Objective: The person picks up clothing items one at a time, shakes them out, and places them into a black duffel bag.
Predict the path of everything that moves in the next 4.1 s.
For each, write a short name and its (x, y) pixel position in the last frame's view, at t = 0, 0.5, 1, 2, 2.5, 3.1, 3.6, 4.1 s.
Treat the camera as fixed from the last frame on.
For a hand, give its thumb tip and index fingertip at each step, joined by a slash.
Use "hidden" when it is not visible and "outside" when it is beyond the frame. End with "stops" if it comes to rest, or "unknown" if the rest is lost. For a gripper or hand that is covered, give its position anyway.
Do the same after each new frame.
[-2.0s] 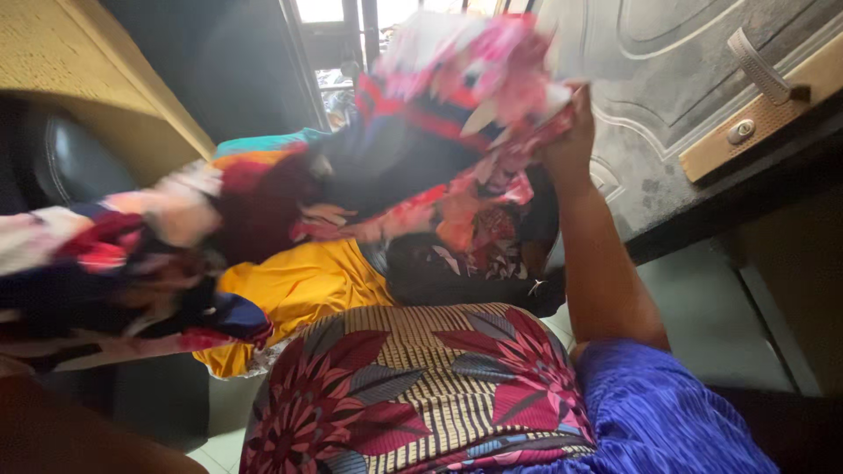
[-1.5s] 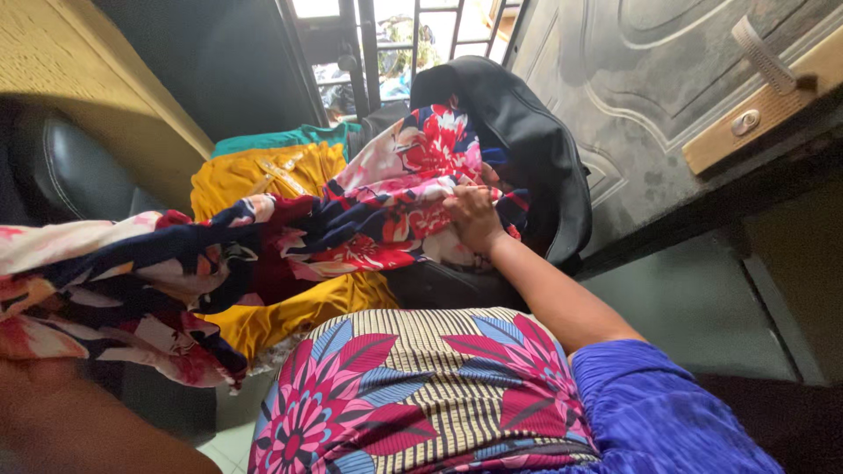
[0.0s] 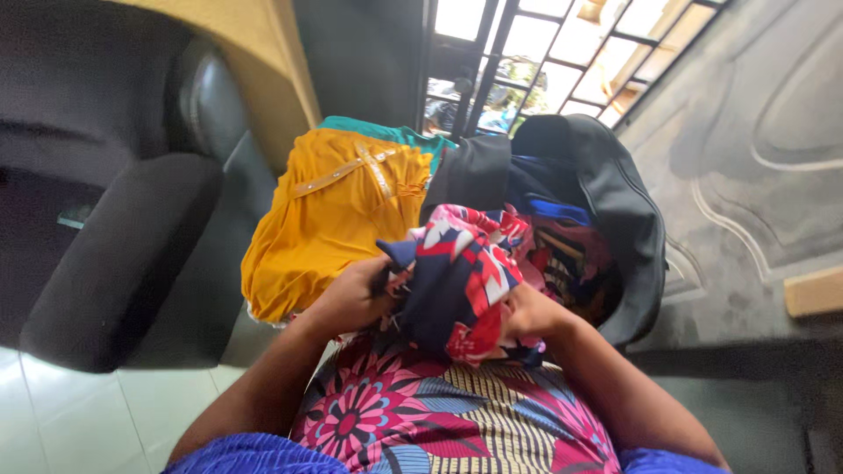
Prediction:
navy, red and pink floral garment: (458, 283) (413, 283) (344, 253) (293, 163) (365, 200) (345, 199) (386, 202) (386, 202)
left hand: (403, 288)/(411, 275) (333, 279)/(338, 263) (188, 213)/(189, 197) (162, 236)/(134, 204) (327, 263)/(340, 234) (203, 187)/(199, 168) (360, 255)/(361, 242) (378, 264)/(375, 206)
right hand: (495, 320)/(465, 280) (450, 307)/(442, 262) (431, 287)/(426, 253) (437, 137)/(460, 104) (391, 239)/(387, 217) (512, 201)/(521, 186) (477, 195)/(460, 189) (420, 276)/(415, 252)

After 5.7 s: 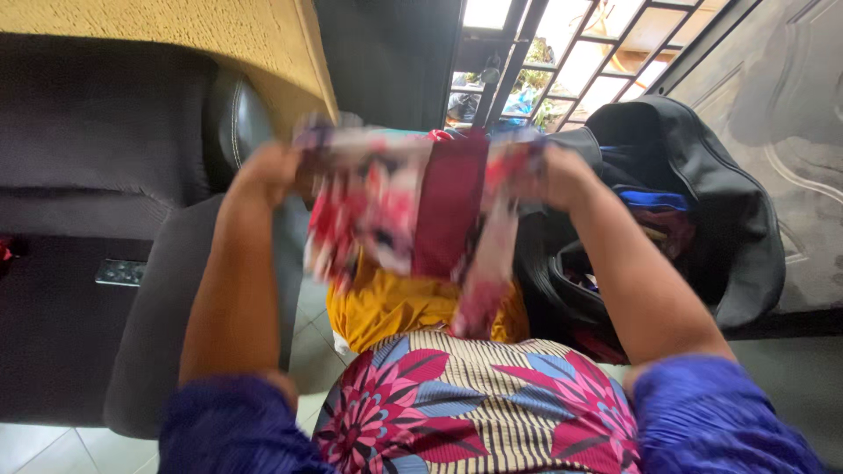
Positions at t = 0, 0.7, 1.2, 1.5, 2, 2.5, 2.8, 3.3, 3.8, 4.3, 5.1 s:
navy, red and pink floral garment: (421, 204) (436, 65) (435, 144) (451, 195) (436, 40) (452, 25) (451, 45) (444, 98) (431, 9) (459, 75) (433, 217)
left hand: (311, 164)/(305, 160) outside (316, 70)/(293, 75) (321, 184)/(333, 203) outside outside outside (346, 40)/(358, 62) outside (322, 49)/(311, 17) (324, 297)/(329, 282)
right hand: (526, 157)/(514, 151) (644, 25)/(651, 3) (585, 119)/(603, 101) (554, 178)/(529, 192) (592, 1)/outside outside outside (561, 57)/(544, 58) outside (619, 23)/(615, 6) (527, 294)/(515, 290)

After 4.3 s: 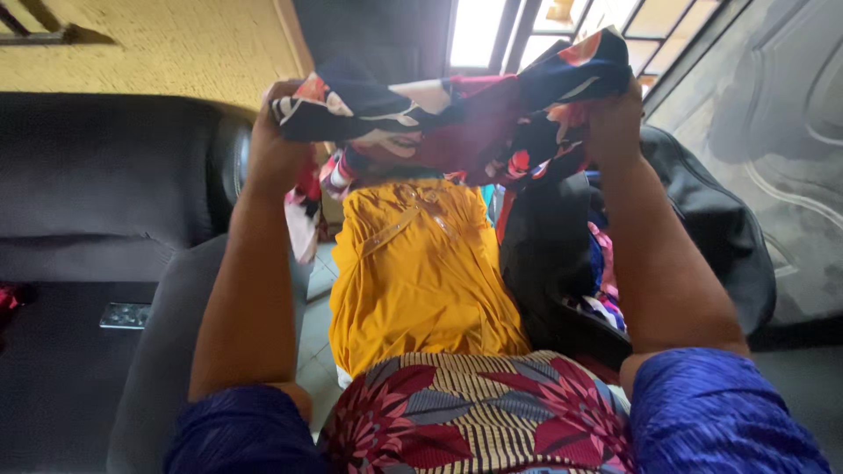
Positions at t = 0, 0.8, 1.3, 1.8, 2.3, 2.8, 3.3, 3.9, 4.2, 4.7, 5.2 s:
navy, red and pink floral garment: (448, 125) (430, 254) (406, 259) (394, 259) (399, 252) (392, 241) (398, 238) (421, 242) stops
left hand: (319, 112)/(309, 87) (325, 339)/(331, 324) (328, 356)/(332, 331) (319, 375)/(310, 373) (301, 387)/(299, 385) (327, 269)/(323, 258) (356, 315)/(345, 294) (389, 324)/(402, 307) (394, 330)/(404, 308) (432, 300)/(424, 294) (615, 304)/(620, 283)
right hand: (582, 78)/(578, 64) (527, 330)/(515, 326) (486, 354)/(469, 338) (499, 368)/(486, 362) (491, 367)/(488, 357) (469, 232)/(469, 216) (456, 322)/(455, 286) (459, 318)/(468, 278) (481, 333)/(468, 311) (608, 321)/(601, 294) (602, 351)/(586, 322)

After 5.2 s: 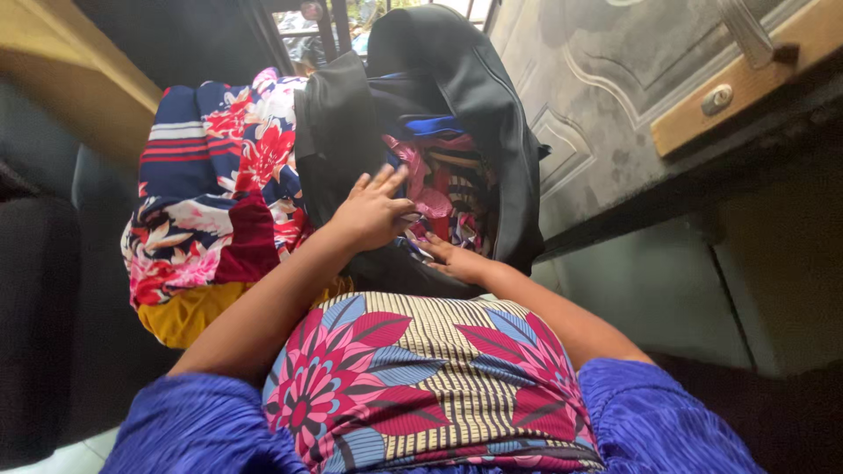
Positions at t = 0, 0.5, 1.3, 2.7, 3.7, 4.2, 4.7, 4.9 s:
dark navy trousers: (402, 99) (402, 99) (402, 99) (365, 137) (431, 146) (426, 183) (405, 209) (403, 198)
royal blue patterned garment: (432, 126) (432, 126) (398, 177) (448, 230) (249, 118) stops
left hand: (402, 225)/(408, 202) (309, 225)/(311, 198) (303, 236)/(307, 210) (306, 191)/(317, 176) (398, 241)/(396, 156) (393, 214)/(397, 170) (371, 225)/(376, 196) (333, 193)/(347, 182)
right hand: (428, 268)/(415, 242) (420, 261)/(416, 238) (412, 208)/(408, 191) (466, 263)/(465, 264) (452, 195)/(429, 173) (479, 206)/(461, 191) (453, 237)/(444, 194) (469, 203)/(458, 195)

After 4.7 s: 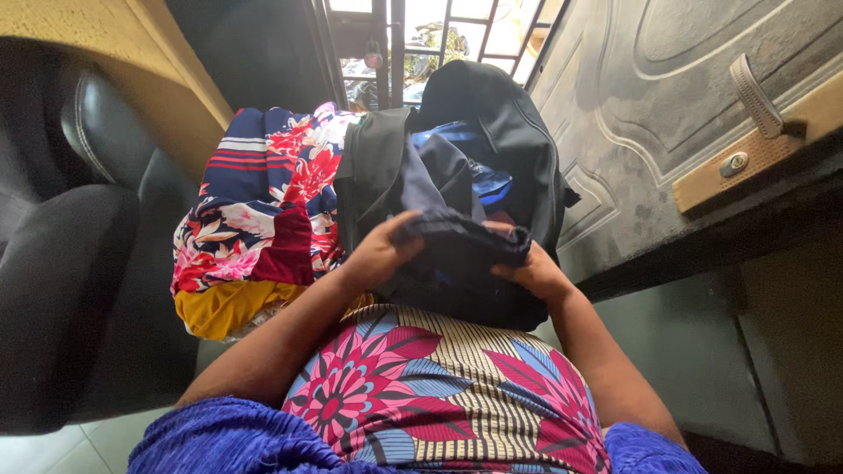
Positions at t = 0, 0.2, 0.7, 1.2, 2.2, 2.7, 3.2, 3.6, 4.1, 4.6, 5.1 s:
dark navy trousers: (454, 237) (456, 227) (444, 267) (381, 225) (123, 225) (268, 249) (318, 229) (309, 238) (307, 251) (282, 258) (328, 262)
left hand: (424, 248)/(431, 222) (395, 215)/(407, 207) (386, 276)/(400, 261) (241, 229)/(259, 202) outside (88, 232)/(81, 205) (173, 205)/(164, 183) (153, 206)/(157, 193) (184, 232)/(186, 234) (149, 228)/(134, 196) (261, 261)/(254, 227)
right hand: (497, 269)/(491, 228) (515, 239)/(505, 230) (498, 254)/(487, 257) (445, 210)/(437, 199) (213, 231)/(190, 184) (321, 241)/(324, 206) (353, 190)/(365, 174) (354, 199)/(361, 188) (357, 216)/(356, 197) (335, 235)/(329, 210) (326, 263)/(305, 245)

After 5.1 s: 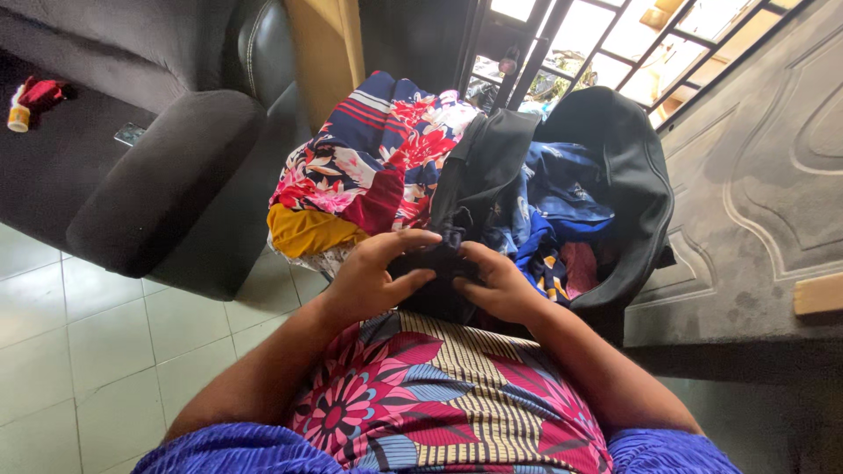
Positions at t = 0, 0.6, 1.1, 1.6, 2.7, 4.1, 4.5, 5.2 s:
dark navy trousers: (441, 274) (403, 257) (419, 282) (406, 237) (389, 272) (449, 114) (430, 157) (458, 104)
left hand: (423, 272)/(431, 241) (328, 196)/(318, 171) (400, 256)/(401, 251) (404, 293)/(416, 225) (307, 260)/(318, 219) (289, 61)/(314, 35) (322, 65)/(342, 48) (372, 104)/(383, 96)
right hand: (458, 283)/(446, 261) (490, 245)/(484, 236) (411, 285)/(420, 222) (435, 227)/(415, 231) (474, 288)/(474, 262) (574, 134)/(587, 103) (574, 126)/(580, 96) (530, 163)/(532, 145)

